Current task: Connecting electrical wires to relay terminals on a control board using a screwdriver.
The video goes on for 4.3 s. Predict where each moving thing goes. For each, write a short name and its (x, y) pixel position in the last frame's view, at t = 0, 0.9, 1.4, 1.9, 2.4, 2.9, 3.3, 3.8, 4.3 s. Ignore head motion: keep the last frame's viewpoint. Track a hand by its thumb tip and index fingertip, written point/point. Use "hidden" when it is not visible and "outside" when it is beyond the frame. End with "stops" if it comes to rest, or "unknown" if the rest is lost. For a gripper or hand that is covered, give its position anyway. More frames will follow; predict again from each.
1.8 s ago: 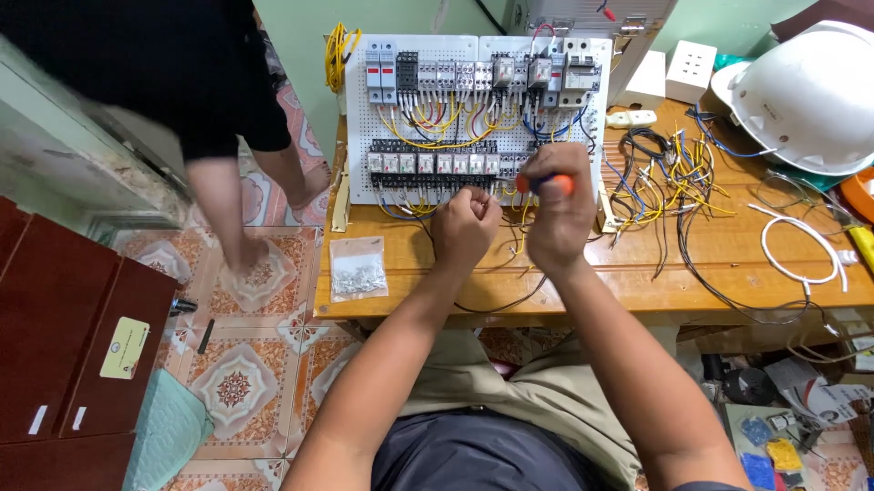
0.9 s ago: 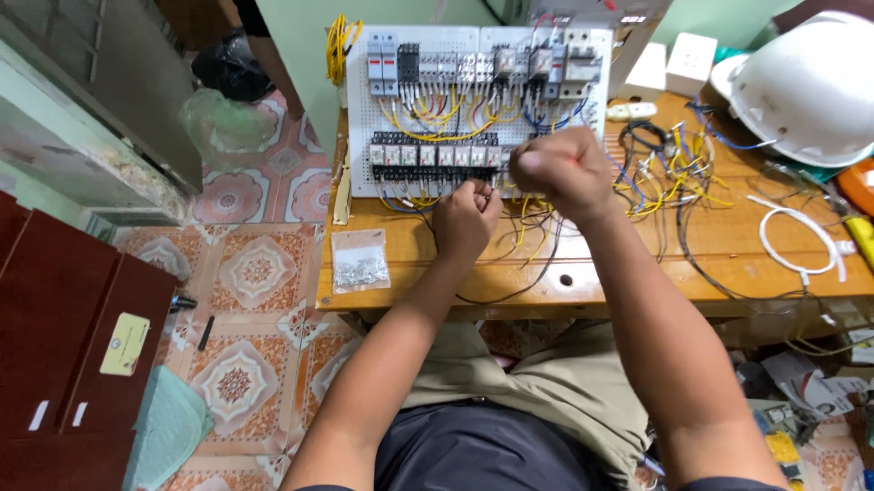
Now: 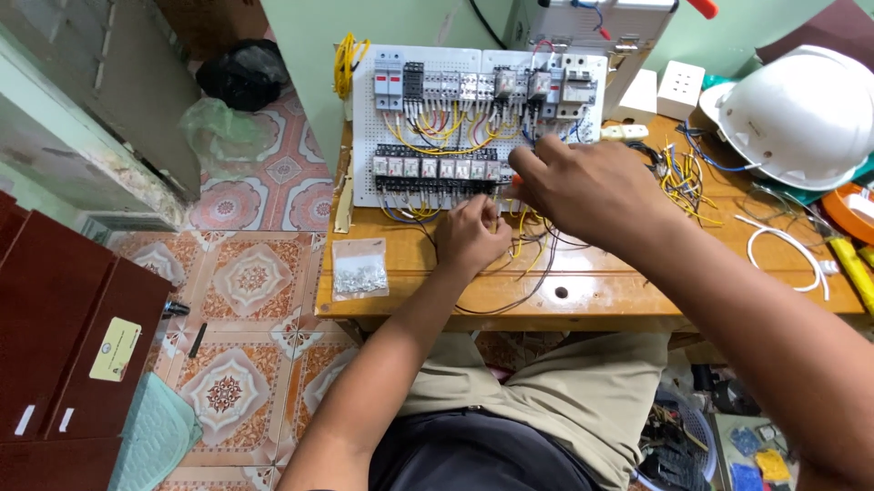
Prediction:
orange and blue screwdriver: (516, 180) hidden hidden (501, 185) (454, 188) (453, 186) (449, 187) (441, 193) hidden
left hand: (501, 223)/(491, 220) (532, 284)/(535, 268) (449, 238)/(444, 214) (371, 208)/(361, 194) (393, 214)/(375, 189) (411, 206)/(408, 202) (438, 221)/(430, 213) (432, 221)/(424, 227) (435, 224)/(428, 225)
right hand: (520, 185)/(533, 165) (519, 193)/(509, 168) (519, 188)/(515, 174) (516, 195)/(512, 177) (458, 196)/(465, 183) (459, 190)/(473, 187) (461, 189)/(465, 188) (433, 202)/(468, 191) (432, 208)/(446, 195)

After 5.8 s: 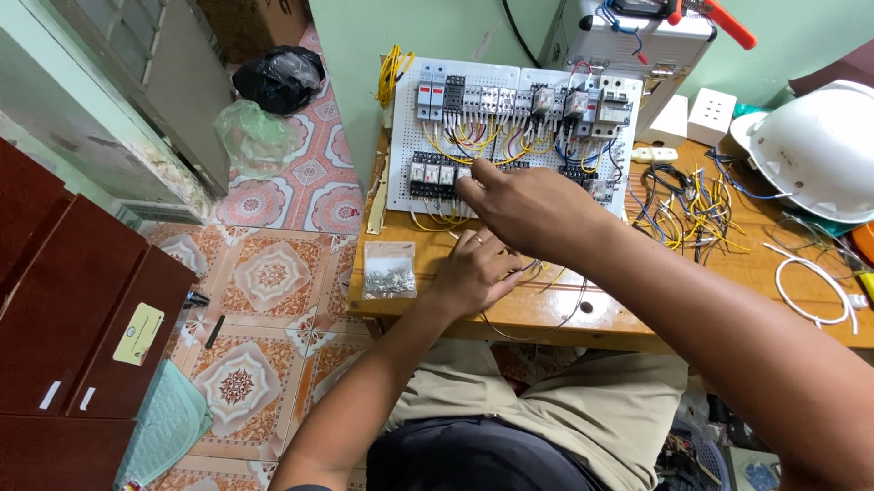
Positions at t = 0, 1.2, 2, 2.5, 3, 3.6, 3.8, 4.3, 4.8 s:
orange and blue screwdriver: hidden (502, 181) (654, 194) (724, 200) (508, 181) (458, 190) (447, 198) hidden hidden
left hand: (517, 274)/(519, 268) (514, 262)/(511, 257) (494, 240)/(495, 224) (443, 216)/(437, 211) (448, 230)/(446, 226) (443, 225)/(439, 225) (443, 225)/(440, 227) (445, 229)/(439, 228) (457, 235)/(449, 238)
right hand: (487, 207)/(479, 194) (497, 205)/(498, 174) (660, 210)/(652, 209) (689, 197)/(707, 175) (533, 135)/(499, 151) (472, 164)/(449, 183) (429, 197)/(443, 188) (465, 209)/(448, 200) (454, 210)/(445, 206)

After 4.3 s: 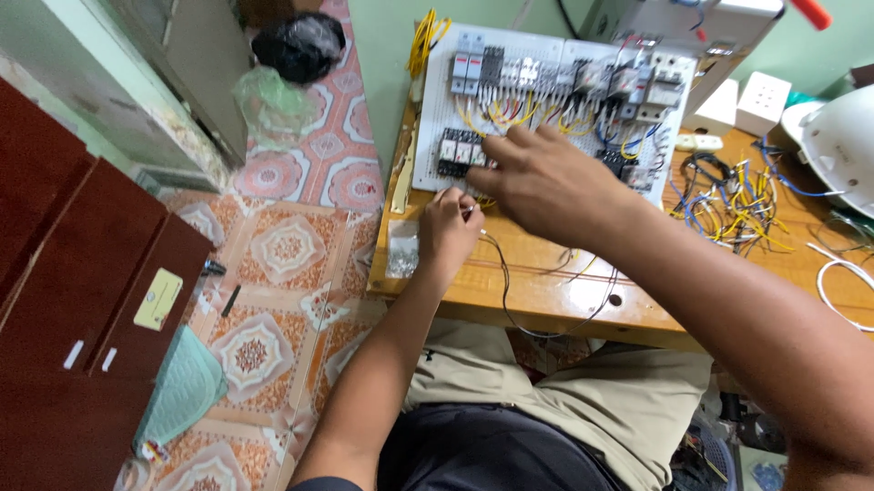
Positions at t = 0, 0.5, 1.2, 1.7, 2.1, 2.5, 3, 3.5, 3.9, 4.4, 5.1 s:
orange and blue screwdriver: hidden hidden hidden hidden hidden (555, 129) (660, 208) (746, 200) (683, 140) (538, 164) (506, 204)
short dark red wire: (468, 210) (478, 222) (481, 223) (481, 221) (480, 221) (486, 219) (586, 229) (725, 212) hidden hidden hidden
left hand: (473, 211)/(467, 210) (486, 218)/(477, 220) (491, 223)/(485, 223) (493, 222)/(486, 225) (491, 224)/(485, 222) (499, 216)/(497, 217) (599, 236)/(593, 226) (483, 199)/(480, 200) (485, 196)/(480, 203) (487, 202)/(480, 205) (482, 206)/(475, 198)
right hand: (503, 191)/(485, 180) (491, 192)/(481, 188) (484, 186)/(489, 164) (492, 181)/(502, 163) (505, 171)/(507, 171) (527, 143)/(548, 126) (626, 216)/(624, 217) (723, 211)/(731, 218) (674, 106)/(644, 132) (556, 126)/(528, 148) (468, 206)/(492, 233)

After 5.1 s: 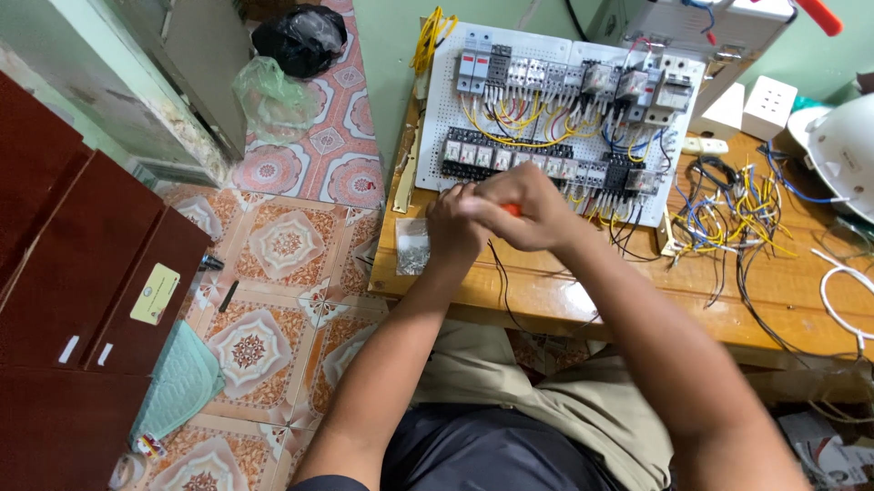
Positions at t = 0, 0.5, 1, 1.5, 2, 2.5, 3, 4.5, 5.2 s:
orange and blue screwdriver: (507, 207) hidden hidden hidden hidden hidden (515, 174) (665, 167) (528, 170)
short yellow wire: hidden hidden (488, 205) (487, 203) (471, 213) (472, 208) (471, 204) hidden hidden
right hand: (469, 209)/(493, 236) (517, 208)/(493, 182) (512, 177)/(512, 159) (516, 179)/(512, 159) (510, 181)/(508, 166) (511, 181)/(506, 165) (519, 197)/(521, 171) (640, 138)/(639, 187) (541, 152)/(534, 190)

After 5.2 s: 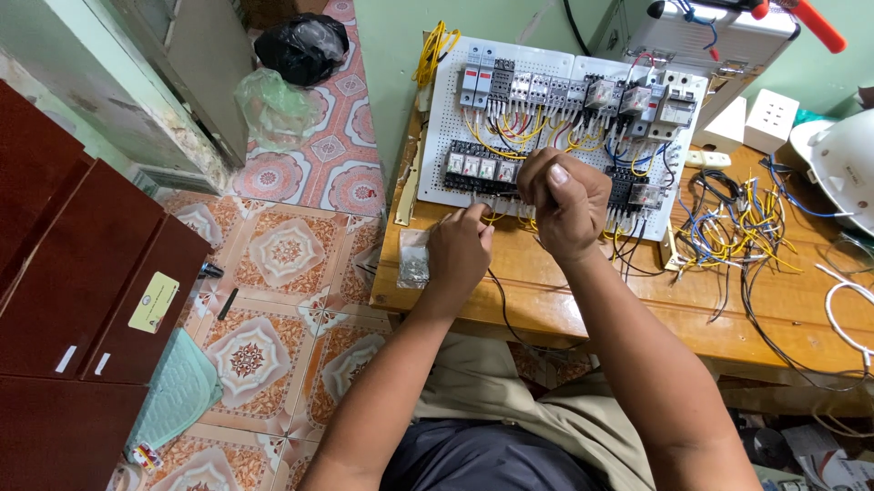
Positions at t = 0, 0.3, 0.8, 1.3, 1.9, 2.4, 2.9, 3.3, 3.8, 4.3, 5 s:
orange and blue screwdriver: (535, 191) (524, 195) (506, 201) hidden hidden hidden hidden (760, 199) (761, 327) (791, 231) (535, 184)
short yellow wire: (492, 218) (493, 217) (492, 217) (490, 217) (501, 239) (499, 263) (498, 261) (544, 236) (691, 313) (754, 244) hidden
left hand: (489, 232)/(487, 217) (489, 232)/(488, 217) (488, 231)/(482, 228) (489, 240)/(483, 210) (493, 260)/(504, 230) (509, 269)/(516, 260) (510, 263)/(508, 259) (534, 240)/(539, 241) (680, 310)/(698, 320) (490, 227)/(484, 208) (483, 229)/(480, 211)
right hand: (549, 173)/(541, 210) (530, 204)/(500, 204) (474, 202)/(507, 184) (509, 201)/(519, 186) (512, 209)/(518, 190) (522, 208)/(526, 190) (531, 204)/(529, 202) (716, 210)/(761, 179) (713, 321)/(707, 318) (754, 235)/(768, 250) (555, 174)/(522, 199)

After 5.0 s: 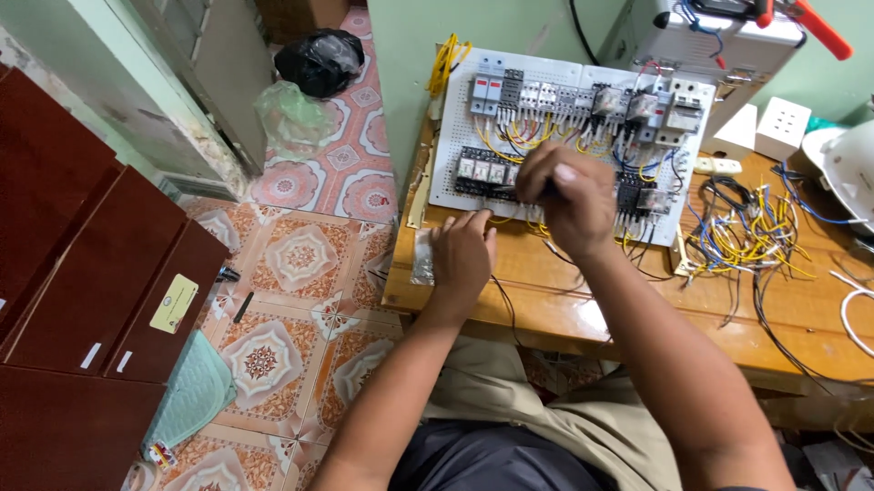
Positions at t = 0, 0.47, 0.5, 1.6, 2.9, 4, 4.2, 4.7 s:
orange and blue screwdriver: (539, 187) (516, 189) (517, 189) hidden hidden (581, 195) (574, 188) hidden
short yellow wire: (501, 220) (499, 219) (499, 219) hidden hidden (512, 234) stops
left hand: (491, 234)/(489, 216) (492, 230)/(489, 214) (492, 229)/(489, 214) (484, 235)/(484, 234) (491, 237)/(489, 235) (506, 241)/(502, 237) stops
right hand: (558, 177)/(527, 202) (522, 178)/(503, 203) (522, 178)/(503, 204) (490, 214)/(476, 202) (488, 207)/(488, 191) (570, 205)/(578, 180) (564, 199)/(571, 175) (538, 219)/(541, 210)

